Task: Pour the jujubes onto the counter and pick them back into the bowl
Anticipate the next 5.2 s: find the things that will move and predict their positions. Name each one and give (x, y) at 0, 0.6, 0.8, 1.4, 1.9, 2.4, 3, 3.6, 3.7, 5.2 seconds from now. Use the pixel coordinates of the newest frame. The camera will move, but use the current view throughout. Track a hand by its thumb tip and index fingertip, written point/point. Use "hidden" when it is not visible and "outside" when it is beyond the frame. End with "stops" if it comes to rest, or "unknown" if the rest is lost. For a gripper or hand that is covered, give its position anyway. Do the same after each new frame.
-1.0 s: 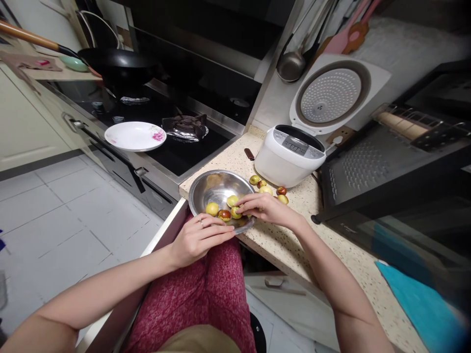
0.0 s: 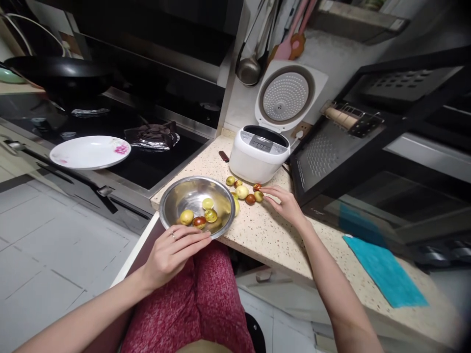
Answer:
stainless steel bowl: (197, 208) (199, 207) (198, 207) (201, 208) (206, 207) (203, 207) (205, 206) (209, 208) (214, 209) (226, 222)
yellow jujube with brown patches: (258, 196) (260, 201) (260, 200) (258, 194) (231, 203) (209, 193) (227, 204) stops
large yellow jujube: (235, 203) (235, 203) (235, 203) (235, 203) (235, 203) (235, 203) (235, 203) (248, 213) (254, 213) hidden
left hand: (196, 248)/(211, 240) (197, 248)/(212, 241) (197, 247)/(212, 240) (200, 243)/(213, 239) (208, 240)/(222, 234) (205, 239)/(217, 234) (203, 240)/(218, 234) (205, 240)/(218, 237) (209, 244)/(222, 240) (227, 187)/(239, 181)
right hand: (264, 198)/(258, 192) (263, 201)/(257, 199) (261, 202)/(257, 198) (255, 202)/(255, 190) (229, 212)/(226, 199) (212, 197)/(204, 195) (239, 195)/(232, 189) (245, 219)/(245, 206) (254, 219)/(255, 207) (250, 231)/(242, 225)

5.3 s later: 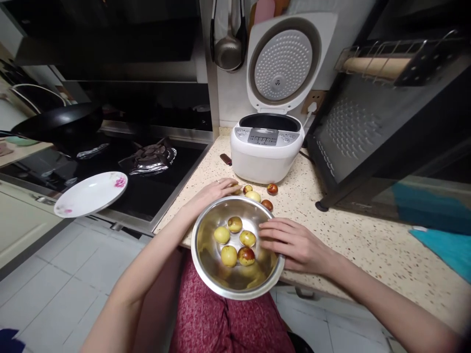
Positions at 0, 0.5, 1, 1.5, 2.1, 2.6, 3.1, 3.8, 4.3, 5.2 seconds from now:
olive-green jujube: (237, 190) (219, 184) (222, 209) (220, 217) (222, 229) stops
red-brown jujube: (267, 205) (267, 205) (267, 205) (267, 205) (268, 205) (269, 204) (275, 202) (263, 237) (258, 241) (258, 241)
left hand: (232, 200)/(242, 190) (224, 188)/(229, 181) (224, 220)/(230, 208) (225, 227)/(236, 224) (222, 225)/(232, 219) (193, 240)/(227, 227) (209, 237)/(227, 230) (204, 240)/(228, 232) (199, 246)/(228, 234) (200, 246)/(228, 234)
right hand: (271, 256)/(257, 248) (269, 263)/(254, 238) (276, 267)/(251, 237) (272, 261)/(249, 237) (276, 228)/(259, 216) (270, 210)/(262, 203) (273, 211)/(270, 200) (267, 231)/(261, 236) (283, 200)/(273, 196) (276, 202)/(272, 199)

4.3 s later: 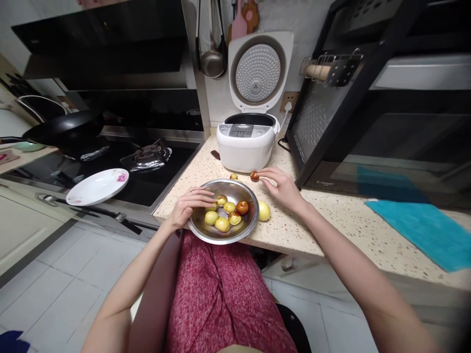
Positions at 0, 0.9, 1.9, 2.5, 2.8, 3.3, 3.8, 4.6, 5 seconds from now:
dark red jujube: (255, 176) (256, 180) (231, 200) stops
small yellow-brown jujube: (233, 176) (233, 176) (233, 176) (233, 177) (234, 177) (238, 182) (235, 185) (228, 192) (228, 195)
right hand: (260, 181)/(252, 178) (257, 185)/(254, 183) (240, 199)/(235, 206) (240, 180)/(231, 182) (240, 176)/(229, 173) (239, 184)/(228, 179) (241, 177)/(233, 175) (232, 195)/(224, 198) (232, 197)/(222, 202)

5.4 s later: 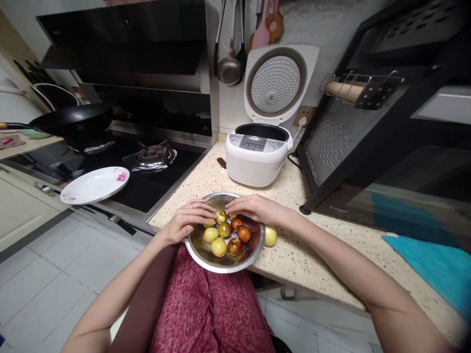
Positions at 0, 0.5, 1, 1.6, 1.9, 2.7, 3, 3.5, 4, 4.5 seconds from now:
stainless steel bowl: (224, 232) (224, 231) (222, 228) (211, 220) (221, 224) (249, 237) stops
large yellow jujube: (270, 235) (270, 235) (267, 234) (271, 216) (269, 211) (267, 213) (261, 220) (254, 224) (253, 221) (252, 220)
bright green jujube: hidden hidden hidden hidden (212, 187) (212, 187) (214, 191) (217, 198) (244, 242) (248, 244)
left hand: (193, 232)/(217, 225) (193, 231)/(216, 224) (186, 231)/(209, 219) (180, 204)/(198, 192) (190, 210)/(210, 197) (219, 193)/(224, 182) (221, 208)/(230, 198) (217, 202)/(222, 193) (241, 248)/(254, 234) (246, 251)/(256, 242)
right hand: (236, 213)/(225, 216) (272, 216)/(262, 210) (263, 246)/(260, 226) (270, 225)/(264, 209) (268, 222)/(264, 199) (269, 225)/(261, 205) (263, 232)/(257, 211) (264, 234)/(251, 218) (266, 227)/(254, 214) (268, 234)/(258, 232)

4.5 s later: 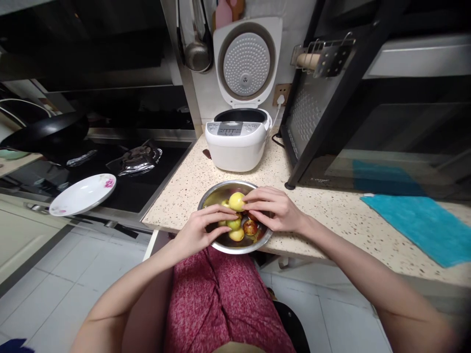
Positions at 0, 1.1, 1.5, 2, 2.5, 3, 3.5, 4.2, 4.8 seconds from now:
stainless steel bowl: (235, 217) (235, 217) (235, 217) (235, 217) (235, 219) (234, 219) (232, 220) (228, 221) (225, 222)
bright green jujube: (233, 223) (245, 231) (249, 234) (244, 235) stops
large pale yellow jujube: (239, 181) (239, 181) (239, 181) (239, 181) (239, 181) (239, 181) (241, 180) (244, 179) (230, 219)
left hand: (232, 229)/(241, 220) (242, 265)/(258, 240) (243, 264)/(256, 233) (227, 239)/(236, 216) (215, 221)/(221, 210) (220, 233)/(228, 203) (220, 242)/(232, 209) (205, 239)/(227, 211) (203, 239)/(221, 210)
right hand: (252, 211)/(242, 211) (257, 202)/(249, 205) (254, 221)/(253, 229) (267, 184)/(257, 182) (258, 197)/(251, 199) (256, 194)/(248, 192) (242, 187)/(228, 179) (251, 187)/(237, 175) (240, 227)/(221, 212)

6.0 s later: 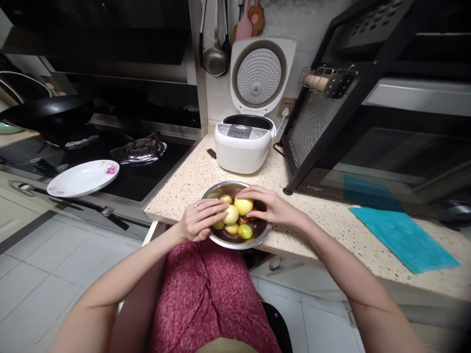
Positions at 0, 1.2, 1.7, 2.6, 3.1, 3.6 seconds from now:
stainless steel bowl: (235, 215) (238, 215) (237, 214) (237, 192) (244, 181) (232, 178)
red-brown jujube: (254, 212) (254, 212) (254, 212) (251, 186) (258, 175) (246, 176)
large yellow jujube: (244, 205) (244, 204) (244, 204) (236, 188) (239, 183) (224, 180)
bright green jujube: (245, 231) (245, 231) (245, 231) (247, 205) (252, 197) (240, 197)
large pale yellow jujube: (230, 215) (230, 214) (230, 214) (226, 206) (232, 198) (215, 195)
left hand: (209, 234)/(230, 214) (199, 215)/(217, 195) (229, 243)/(243, 215) (237, 215)/(227, 175) (245, 207)/(238, 173) (239, 203)/(223, 168)
right hand: (246, 216)/(235, 199) (259, 182)/(254, 182) (256, 184)/(258, 192) (255, 184)/(270, 199) (258, 170)/(270, 186) (249, 165)/(258, 177)

